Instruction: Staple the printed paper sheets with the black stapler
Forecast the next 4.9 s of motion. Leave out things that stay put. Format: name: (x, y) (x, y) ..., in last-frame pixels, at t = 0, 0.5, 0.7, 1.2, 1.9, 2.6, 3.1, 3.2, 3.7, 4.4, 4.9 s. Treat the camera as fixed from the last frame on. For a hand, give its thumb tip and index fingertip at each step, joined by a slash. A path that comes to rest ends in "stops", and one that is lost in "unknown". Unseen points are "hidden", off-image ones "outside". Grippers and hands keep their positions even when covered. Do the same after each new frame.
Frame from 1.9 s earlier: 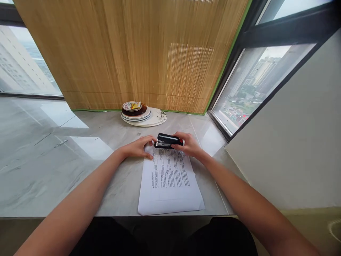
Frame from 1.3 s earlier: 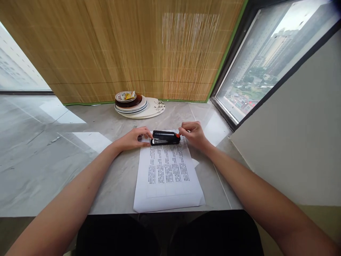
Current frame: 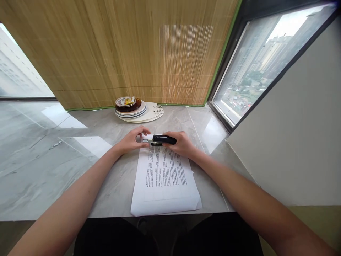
black stapler: (163, 139) (161, 136) (161, 135) (165, 138) (167, 142) (167, 142) (167, 142) (167, 142) (167, 142) (164, 139) (173, 129)
small strip of staples: hidden hidden hidden (136, 134) hidden hidden (191, 128) stops
left hand: (151, 144)/(151, 135) (149, 134)/(154, 132) (149, 134)/(153, 131) (142, 125)/(144, 123) (154, 147)/(155, 147) (131, 131)/(133, 127) (135, 131)/(137, 131) (135, 132)/(137, 132) (136, 132)/(138, 132) (148, 128)/(147, 130) (150, 130)/(147, 125)
right hand: (164, 143)/(161, 139) (164, 141)/(155, 142) (165, 141)/(154, 141) (165, 142)/(162, 136) (158, 148)/(150, 150) (193, 126)/(193, 126) (191, 126)/(190, 126) (191, 126)/(189, 126) (191, 128)/(189, 126) (164, 143)/(159, 133) (172, 131)/(171, 120)

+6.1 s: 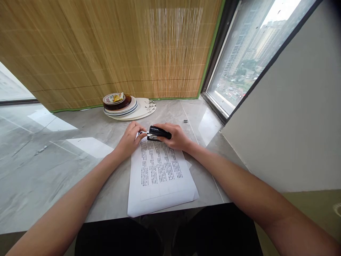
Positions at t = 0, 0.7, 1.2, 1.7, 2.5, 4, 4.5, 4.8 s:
black stapler: (159, 134) (160, 134) (163, 137) (155, 140) (171, 138) (190, 147) (188, 149) (201, 139)
left hand: (145, 133)/(146, 133) (147, 135)/(148, 134) (148, 140)/(148, 138) (141, 132)/(135, 130) (148, 138)/(149, 136) (166, 169)/(182, 162) stops
right hand: (158, 137)/(152, 127) (158, 138)/(153, 128) (161, 141)/(155, 131) (153, 146)/(147, 135) (168, 143)/(166, 134) (189, 149)/(180, 143) (189, 150)/(179, 144) (204, 141)/(197, 130)

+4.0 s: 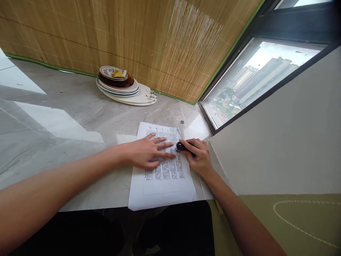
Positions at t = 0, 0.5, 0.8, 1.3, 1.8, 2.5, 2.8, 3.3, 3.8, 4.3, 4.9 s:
black stapler: (183, 146) (181, 147) (194, 141) (157, 141) (167, 147) (116, 141) (105, 146) (149, 147) (148, 140) (155, 135) (156, 136)
printed paper sheets: (161, 166) (161, 166) (161, 166) (161, 166) (161, 166) (114, 175) (104, 179) (153, 172) (165, 166) stops
left hand: (159, 162)/(176, 158) (159, 162)/(176, 158) (159, 162)/(174, 158) (139, 107)/(142, 110) (137, 107)/(136, 112) (89, 83)/(83, 99) (80, 80)/(75, 96) (141, 119)/(143, 119) (141, 125)/(146, 123) (143, 124)/(144, 126) (140, 123)/(144, 125)
right hand: (184, 148)/(179, 140) (184, 149)/(177, 141) (198, 144)/(194, 132) (158, 149)/(157, 137) (167, 130)/(170, 124) (118, 122)/(126, 112) (100, 135)/(93, 131) (150, 131)/(144, 129) (151, 146)/(144, 132) (157, 138)/(153, 129) (170, 140)/(175, 134)

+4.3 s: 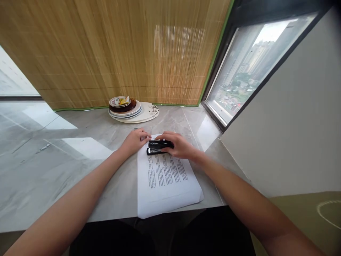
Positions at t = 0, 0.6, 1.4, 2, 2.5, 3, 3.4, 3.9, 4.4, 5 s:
black stapler: (160, 146) (161, 147) (162, 149) (162, 148) (165, 136) (164, 131) (161, 146) (157, 149) stops
small strip of staples: hidden hidden hidden hidden hidden hidden (138, 131) (144, 137) (171, 132) (188, 128)
left hand: (149, 138)/(151, 139) (147, 138)/(151, 138) (151, 142)/(154, 140) (152, 143)/(153, 141) (140, 122)/(149, 130) (143, 132)/(150, 133) (138, 134)/(139, 121) (145, 141)/(141, 123) (151, 147)/(149, 136) (133, 131)/(137, 128)
right hand: (162, 149)/(156, 142) (174, 149)/(178, 142) (172, 149)/(178, 144) (172, 147)/(176, 142) (166, 141)/(160, 134) (167, 135)/(158, 132) (162, 151)/(157, 145) (154, 148)/(145, 144) (152, 145)/(149, 148) (190, 125)/(187, 125)

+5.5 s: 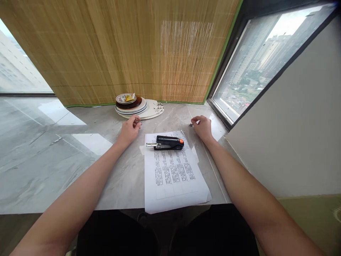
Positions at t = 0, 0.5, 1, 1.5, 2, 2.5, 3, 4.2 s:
black stapler: (169, 143) (169, 135) (169, 133) (166, 135) (167, 134) (165, 137) (189, 125) (192, 140)
printed paper sheets: (174, 171) (174, 171) (174, 171) (174, 171) (174, 171) (174, 171) (172, 168) (164, 164)
small strip of staples: (139, 127) (145, 128) (152, 129) (151, 135) hidden hidden hidden hidden
left hand: (141, 124)/(142, 122) (142, 122)/(144, 121) (153, 129)/(152, 126) (158, 138)/(158, 134) (156, 138)/(157, 136) (159, 137)/(156, 134) (169, 156)/(173, 145) (168, 160)/(178, 155)
right hand: (192, 120)/(190, 121) (168, 138)/(166, 132) (170, 135)/(167, 130) (169, 137)/(165, 133) (170, 136)/(167, 131) (167, 139)/(165, 135) (185, 128)/(187, 123) (189, 147)/(193, 143)

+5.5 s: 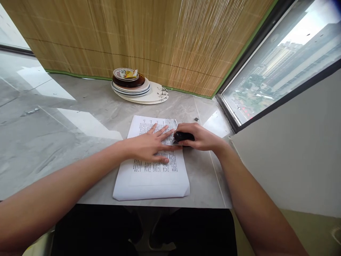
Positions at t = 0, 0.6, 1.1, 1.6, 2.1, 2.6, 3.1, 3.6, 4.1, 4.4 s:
black stapler: (184, 138) (180, 139) (178, 139) (181, 137) (188, 121) (179, 136) (187, 138) (159, 135) (129, 136) (146, 141)
printed paper sheets: (152, 158) (155, 159) (155, 159) (155, 159) (155, 159) (155, 159) (155, 159) (159, 165) (126, 169) (148, 173)
left hand: (170, 163)/(179, 150) (171, 163)/(178, 149) (171, 162)/(179, 149) (171, 162)/(180, 150) (164, 128)/(165, 131) (141, 106)/(137, 118) (136, 119)/(138, 122) (83, 132)/(83, 124) (84, 132)/(85, 126) (85, 130)/(86, 122)
right hand: (179, 143)/(178, 141) (177, 142)/(176, 141) (177, 142)/(177, 142) (179, 141)/(177, 139) (185, 123)/(189, 120) (175, 135)/(178, 132) (192, 127)/(193, 120) (161, 124)/(162, 116) (137, 130)/(134, 121) (157, 143)/(153, 133)

